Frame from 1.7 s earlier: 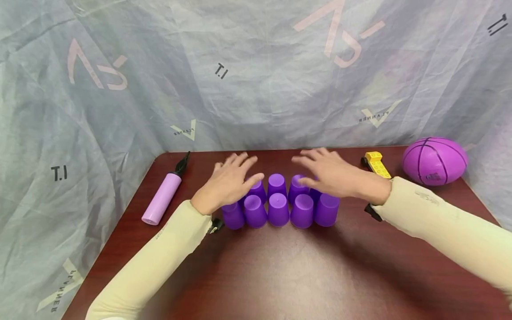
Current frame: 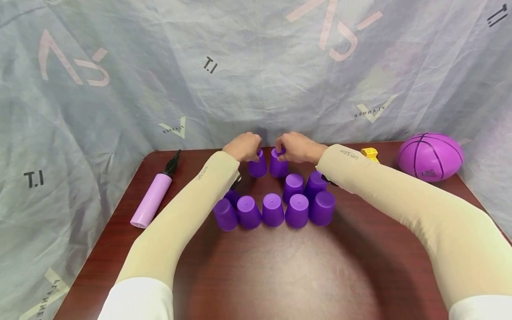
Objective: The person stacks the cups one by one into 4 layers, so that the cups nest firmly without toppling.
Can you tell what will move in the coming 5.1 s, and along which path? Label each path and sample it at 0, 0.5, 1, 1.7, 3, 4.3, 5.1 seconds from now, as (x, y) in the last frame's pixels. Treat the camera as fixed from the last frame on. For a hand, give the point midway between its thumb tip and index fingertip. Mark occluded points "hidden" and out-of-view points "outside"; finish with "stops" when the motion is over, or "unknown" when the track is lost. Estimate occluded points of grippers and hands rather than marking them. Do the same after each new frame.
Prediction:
purple plastic cup: (232, 196) (232, 196) (227, 191) (225, 188) (234, 170) stops
purple plastic cup: (294, 186) (294, 186) (291, 188) (290, 187) (301, 167) stops
purple plastic cup: (315, 184) (315, 184) (315, 184) (315, 184) (315, 184) (310, 193) (305, 158)
purple plastic cup: (226, 214) (226, 214) (226, 214) (226, 214) (226, 214) (226, 216) (230, 161)
left hand: (260, 156) (243, 161) (227, 189) (227, 185) (229, 169) (227, 214) (231, 156)
right hand: (282, 157) (295, 164) (298, 185) (298, 179) (316, 165) (320, 184) (314, 147)

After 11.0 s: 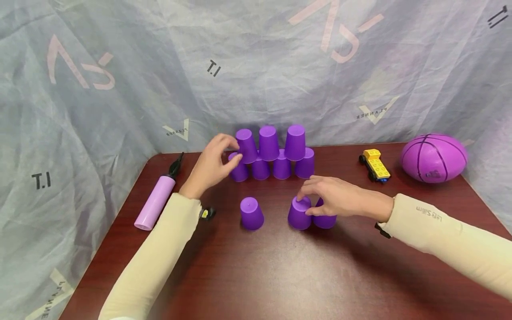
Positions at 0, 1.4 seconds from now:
purple plastic cup: (252, 213) (246, 182)
purple plastic cup: (300, 213) (293, 179)
left hand: (243, 153) (246, 177)
right hand: (305, 208) (302, 173)

